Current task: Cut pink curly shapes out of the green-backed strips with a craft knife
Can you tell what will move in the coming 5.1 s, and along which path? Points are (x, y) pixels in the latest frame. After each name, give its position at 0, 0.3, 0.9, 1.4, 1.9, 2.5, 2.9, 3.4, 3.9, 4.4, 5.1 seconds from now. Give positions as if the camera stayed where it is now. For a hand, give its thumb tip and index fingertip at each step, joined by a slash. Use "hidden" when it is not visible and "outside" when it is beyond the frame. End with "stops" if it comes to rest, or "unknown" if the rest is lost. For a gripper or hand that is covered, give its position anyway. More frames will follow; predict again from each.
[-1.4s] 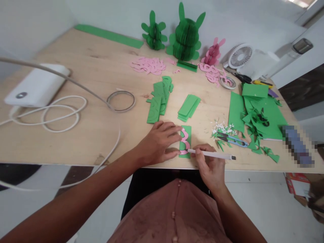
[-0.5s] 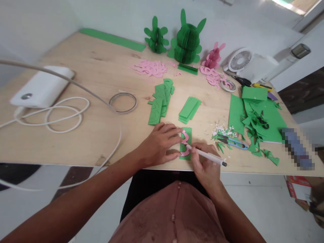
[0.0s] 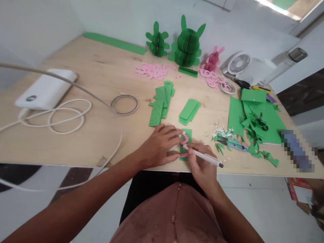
white pen: (203, 156) (224, 157) (210, 163) (206, 162) (205, 161) (205, 163) (206, 163) (205, 164) (205, 164) (207, 164) (202, 165)
left hand: (179, 154)/(184, 144) (179, 154)/(183, 142) (180, 151)/(185, 141) (179, 149)/(184, 143) (182, 156)/(190, 145) (180, 153)/(186, 144) (182, 150)/(186, 143) (178, 145)/(180, 143) (182, 142)/(180, 141) (182, 144)/(185, 140) (179, 145)/(182, 141)
right hand: (191, 150)/(186, 150) (210, 150)/(207, 144) (205, 156)/(201, 146) (205, 157)/(200, 145) (202, 157)/(198, 146) (202, 156)/(198, 146) (201, 156)/(198, 146) (201, 155)/(197, 147) (200, 155)/(197, 146) (203, 156)/(199, 146) (196, 156)/(192, 146)

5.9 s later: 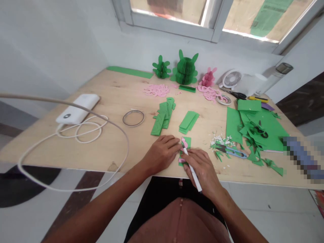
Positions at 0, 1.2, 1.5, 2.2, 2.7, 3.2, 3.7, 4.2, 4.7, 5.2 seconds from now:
left hand: (177, 150)/(182, 149) (178, 150)/(184, 145) (179, 149)/(183, 146) (178, 149)/(184, 145) (178, 148)/(184, 146) (179, 150)/(184, 146) (180, 154)/(185, 145) (182, 159)/(185, 145) stops

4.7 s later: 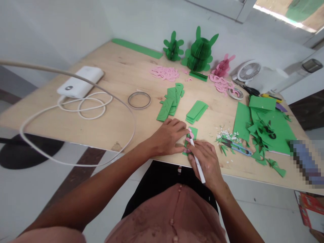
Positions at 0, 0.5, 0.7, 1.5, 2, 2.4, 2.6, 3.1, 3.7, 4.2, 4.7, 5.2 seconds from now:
right hand: (191, 155)/(185, 147) (191, 155)/(185, 147) (191, 155)/(185, 147) (191, 154)/(184, 148) (191, 154)/(184, 147) (191, 154)/(184, 147) (191, 154)/(184, 146) (191, 154)/(184, 147) (190, 154)/(184, 145) (190, 154)/(184, 146) (190, 154)/(184, 146) (196, 154)/(191, 145)

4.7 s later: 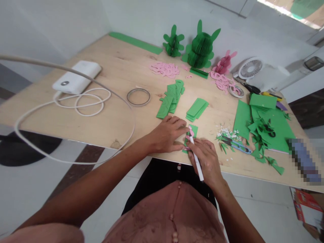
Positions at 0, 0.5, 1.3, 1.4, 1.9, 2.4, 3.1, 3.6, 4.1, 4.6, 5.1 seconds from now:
white pen: (196, 159) (203, 157) (220, 160) (221, 160) (221, 145) (218, 136) (214, 134) (214, 134) (210, 139) stops
right hand: (190, 152)/(184, 144) (197, 152)/(192, 143) (209, 153)/(204, 141) (210, 151)/(206, 140) (215, 137)/(204, 131) (204, 130)/(201, 129) (199, 130)/(198, 132) (200, 129)/(198, 131) (198, 132)/(193, 128) stops

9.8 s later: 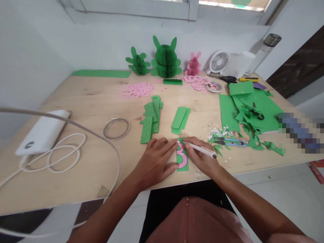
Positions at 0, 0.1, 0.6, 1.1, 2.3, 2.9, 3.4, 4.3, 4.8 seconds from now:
white pen: (200, 148) (200, 149) (202, 146) (204, 142) (204, 143) (205, 142) (205, 142) (206, 142) (202, 145)
right hand: (186, 146)/(181, 144) (186, 146)/(181, 144) (188, 144)/(184, 142) (189, 143)/(187, 145) (189, 144)/(187, 146) (189, 144)/(188, 147) (190, 144)/(189, 148) (190, 144)/(189, 147) (188, 144)/(183, 143)

